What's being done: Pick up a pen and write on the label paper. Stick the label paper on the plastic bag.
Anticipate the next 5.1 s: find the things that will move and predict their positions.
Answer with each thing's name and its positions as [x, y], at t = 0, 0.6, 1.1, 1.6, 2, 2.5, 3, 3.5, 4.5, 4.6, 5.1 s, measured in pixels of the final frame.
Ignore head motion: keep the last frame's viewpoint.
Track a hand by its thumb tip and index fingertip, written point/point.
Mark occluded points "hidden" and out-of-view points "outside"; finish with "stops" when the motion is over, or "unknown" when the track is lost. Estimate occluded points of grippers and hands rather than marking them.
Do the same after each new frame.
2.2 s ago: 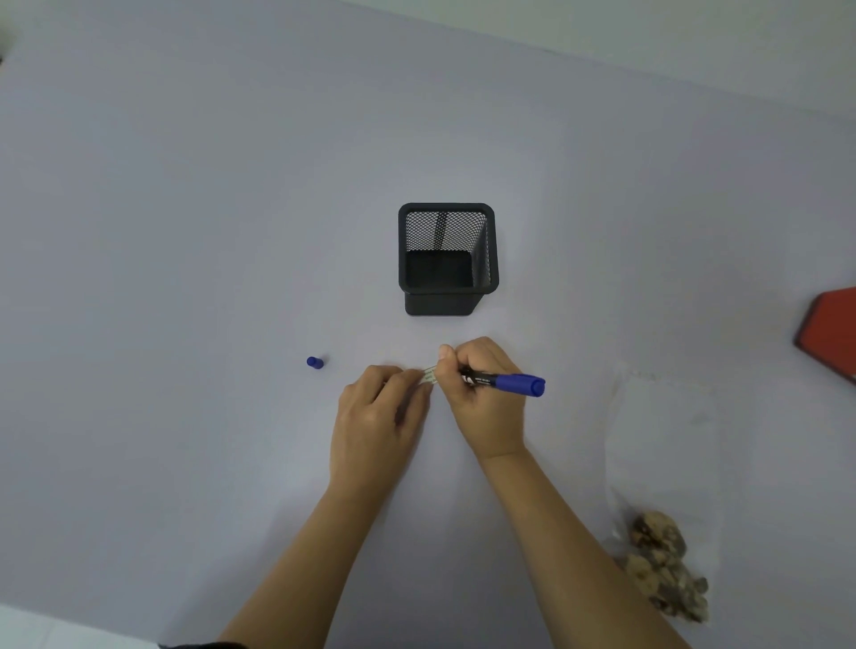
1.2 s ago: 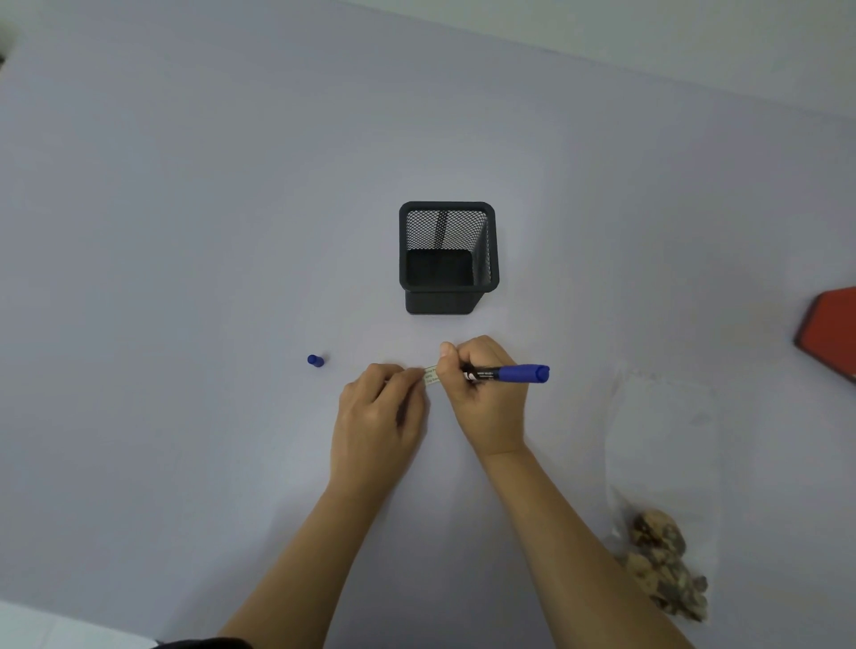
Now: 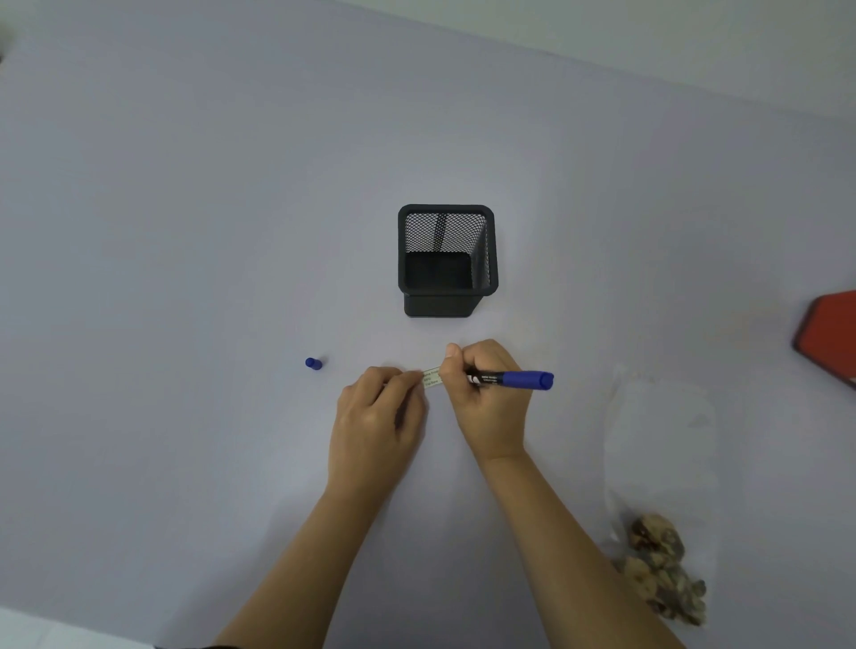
blue marker pen: [504, 379] [510, 386] [560, 344] [603, 307] [592, 294] [598, 283] [615, 274] [610, 259] [441, 242] [443, 244] [448, 243]
small blue pen cap: [313, 363] [313, 363] [313, 363] [351, 345] [389, 326] [463, 307] [457, 297] [489, 308] hidden hidden hidden
left hand: [413, 386]/[415, 379] [412, 387]/[413, 377] [410, 383]/[410, 364] [331, 369]/[338, 342] [381, 331]/[385, 310] [450, 302]/[464, 294] [442, 289]/[450, 287] [473, 290]/[489, 314] [381, 256]/[388, 238] [388, 256]/[389, 238] [423, 388]/[416, 362]
right hand: [452, 348]/[460, 376] [457, 348]/[462, 375] [503, 312]/[501, 352] [580, 283]/[561, 307] [567, 270]/[559, 288] [576, 253]/[593, 271] [587, 248]/[593, 261] [552, 245]/[572, 256] [447, 203]/[453, 188] [449, 206]/[459, 171] [467, 378]/[462, 346]

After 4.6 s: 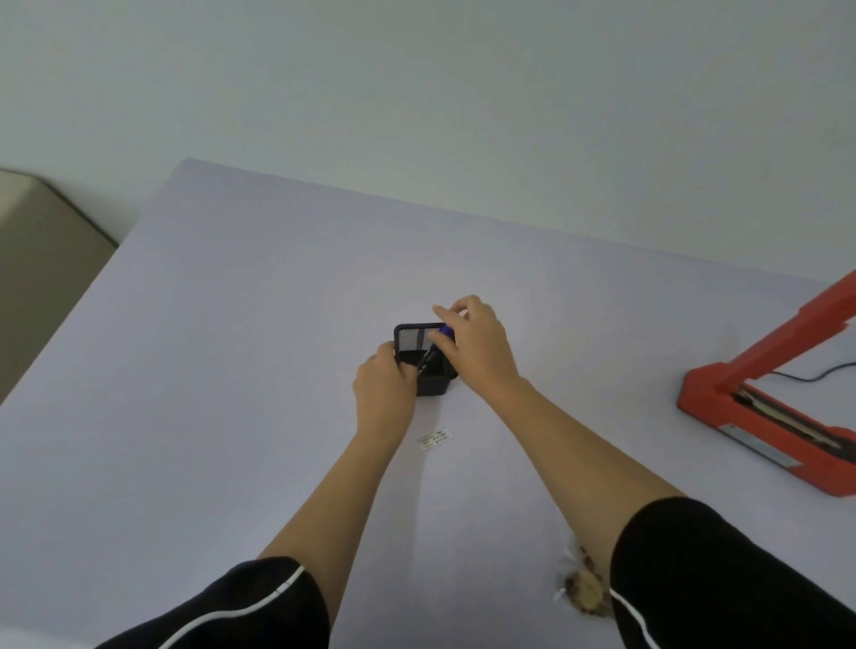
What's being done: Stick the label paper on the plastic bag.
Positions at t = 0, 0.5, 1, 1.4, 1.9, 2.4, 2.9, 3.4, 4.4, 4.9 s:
small white printed label: [433, 439] [433, 439] [433, 438] [438, 431] [439, 428] [440, 434] [446, 439] [447, 443] [462, 446] [462, 451]
left hand: [398, 361]/[397, 349] [423, 452]/[416, 433] [410, 448]/[416, 440] [420, 431]/[421, 411] [426, 439]/[425, 419] [432, 440]/[430, 432] [433, 439]/[431, 428] [421, 436]/[435, 433] [431, 436]/[443, 441] [431, 441]/[446, 446]
right hand: [435, 328]/[440, 306] [453, 443]/[448, 419] [447, 437]/[450, 421] [452, 423]/[448, 415] [451, 420]/[445, 412] [456, 428]/[451, 419] [458, 431]/[453, 421] [461, 433]/[451, 427] [460, 458]/[453, 432] [457, 464]/[451, 439]

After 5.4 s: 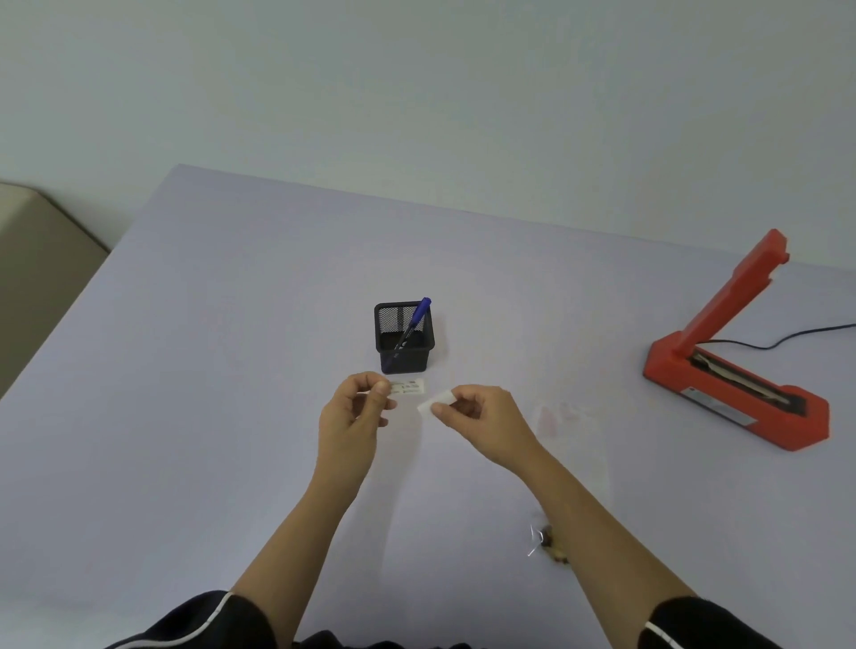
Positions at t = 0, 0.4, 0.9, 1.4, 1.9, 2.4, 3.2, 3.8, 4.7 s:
small white printed label: [407, 387] [368, 411] [460, 424] [577, 441] [577, 446] stops
white label backing paper: [436, 403] [415, 425] stops
left hand: [379, 384]/[390, 385] [343, 411]/[351, 413] [443, 417]/[448, 420] [556, 433]/[560, 436] [557, 435]/[555, 437] [554, 435]/[553, 438] [553, 436]/[550, 433] [550, 464]/[546, 441] [575, 467]/[549, 434]
right hand: [435, 406]/[435, 410] [415, 429]/[422, 415] [515, 430]/[524, 403] [573, 464]/[592, 429] [581, 449]/[597, 425] [583, 447]/[595, 424] [580, 447]/[594, 423] [583, 448]/[595, 424] [587, 434]/[591, 420]

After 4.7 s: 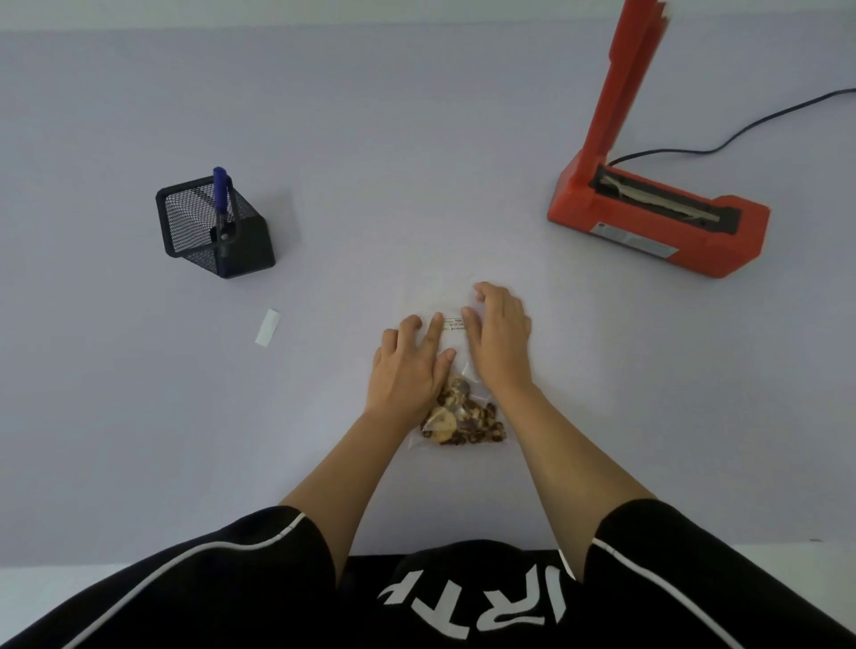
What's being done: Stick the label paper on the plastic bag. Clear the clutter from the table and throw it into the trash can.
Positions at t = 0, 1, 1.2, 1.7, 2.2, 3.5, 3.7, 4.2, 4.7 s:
blue marker pen: [221, 205] [221, 205] [221, 205] [221, 205] [221, 205] outside outside outside outside
small white printed label: [452, 322] [452, 322] [430, 259] [417, 51] [420, 63] stops
clear plastic bag of dried slices: [459, 375] [446, 375] [432, 308] [417, 114] stops
black mesh pen holder: [215, 227] [215, 227] [215, 227] [215, 227] [215, 227] [322, 31] [330, 7] stops
left hand: [448, 347]/[429, 314] [415, 395]/[395, 369] [392, 315]/[375, 291] [375, 110]/[362, 93] [382, 115]/[372, 108] [348, 33]/outside [352, 12]/outside [288, 200]/[285, 183] [276, 319]/[252, 316]
right hand: [471, 306]/[477, 289] [463, 398]/[495, 357] [451, 318]/[483, 278] [434, 112]/[468, 78] [430, 119]/[461, 97] [377, 237]/[391, 202] [378, 236]/[391, 202] [378, 234]/[393, 203] [375, 236]/[390, 195]

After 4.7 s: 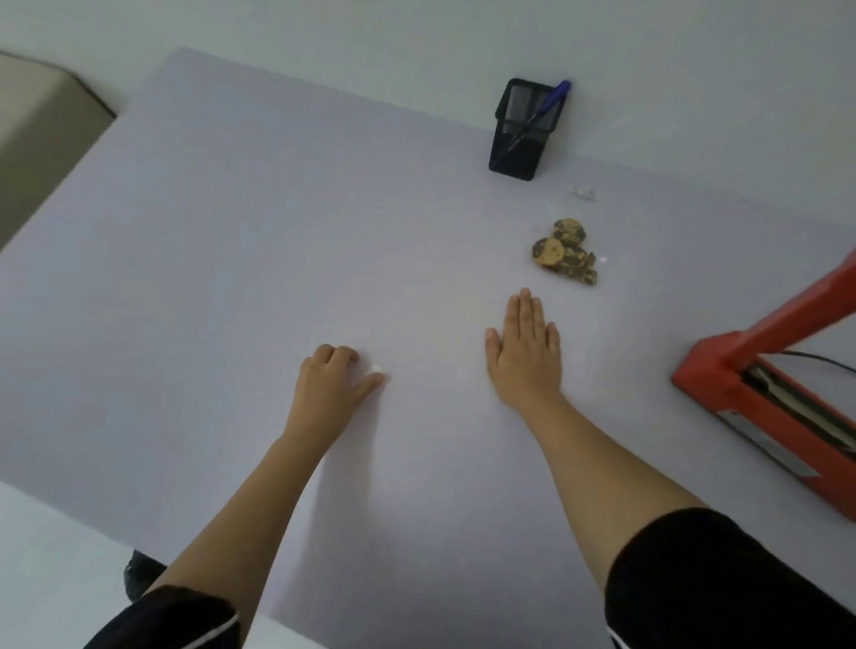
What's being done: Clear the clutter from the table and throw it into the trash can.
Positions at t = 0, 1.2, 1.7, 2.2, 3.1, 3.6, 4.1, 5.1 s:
white label backing paper: [376, 373] [161, 551] [56, 597] [195, 567] [151, 601] hidden hidden hidden
red heat sealer: [782, 401] [782, 401] [782, 401] [782, 401] [782, 401] [782, 401] [782, 401] [816, 419]
left hand: [375, 373]/[354, 360] [162, 556]/[140, 552] [50, 604]/[63, 602] [194, 564]/[194, 572] [122, 588]/[132, 581] outside outside/[411, 522] [758, 400]/[795, 345]
right hand: [495, 331]/[521, 298] [203, 608]/[247, 540] [108, 609]/[121, 560] [223, 534]/[238, 504] [142, 558]/[167, 534] outside/[25, 607] outside outside

